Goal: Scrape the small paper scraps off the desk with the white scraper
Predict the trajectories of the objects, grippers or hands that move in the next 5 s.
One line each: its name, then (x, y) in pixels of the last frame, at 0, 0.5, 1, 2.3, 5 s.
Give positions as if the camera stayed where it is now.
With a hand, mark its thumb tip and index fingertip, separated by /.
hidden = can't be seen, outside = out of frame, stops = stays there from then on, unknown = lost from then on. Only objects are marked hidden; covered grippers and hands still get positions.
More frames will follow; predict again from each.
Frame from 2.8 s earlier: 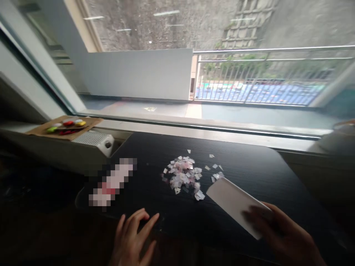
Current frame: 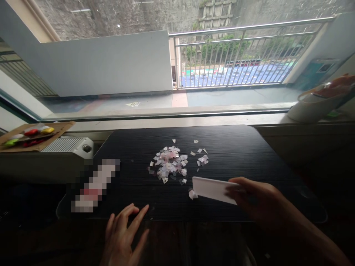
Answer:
white plastic scraper: (216, 191) (219, 189) (224, 196) (211, 199) (232, 179)
left hand: (139, 228)/(146, 207) (160, 217)/(169, 202) (175, 206)/(185, 194) (163, 209)/(170, 195) unknown
right hand: (232, 191)/(225, 188) (228, 190)/(225, 189) (232, 196)/(228, 194) (225, 199)/(222, 198) (242, 177)/(244, 181)

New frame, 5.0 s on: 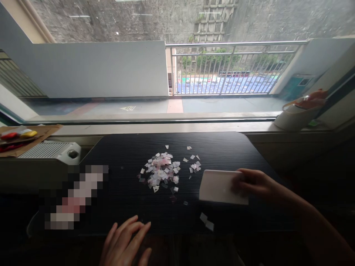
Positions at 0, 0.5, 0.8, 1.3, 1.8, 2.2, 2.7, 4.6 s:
white plastic scraper: (224, 187) (223, 203) (224, 212) (211, 197) (204, 188) (194, 200) hidden hidden
right hand: (233, 184)/(236, 189) (230, 198)/(235, 200) (232, 204)/(237, 208) (220, 197)/(219, 198) (211, 189)/(211, 188) (204, 203)/(204, 203) unknown

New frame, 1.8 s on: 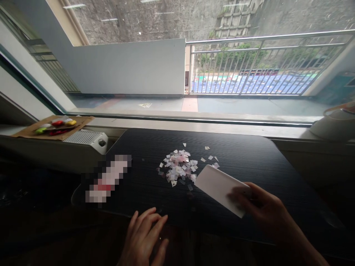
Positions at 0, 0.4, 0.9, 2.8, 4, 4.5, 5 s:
white plastic scraper: (222, 190) (211, 200) hidden hidden hidden (220, 198) (195, 209)
left hand: (161, 238)/(166, 218) (159, 239)/(164, 218) (156, 235)/(163, 216) (151, 232)/(157, 214) stops
right hand: (231, 192)/(229, 191) (222, 204)/(222, 206) unknown

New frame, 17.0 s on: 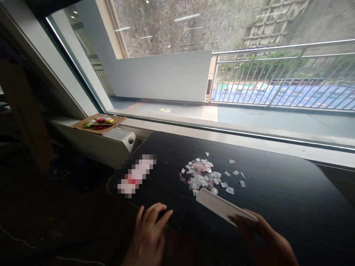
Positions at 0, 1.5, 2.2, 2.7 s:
white plastic scraper: hidden (219, 197) (225, 214) (226, 207)

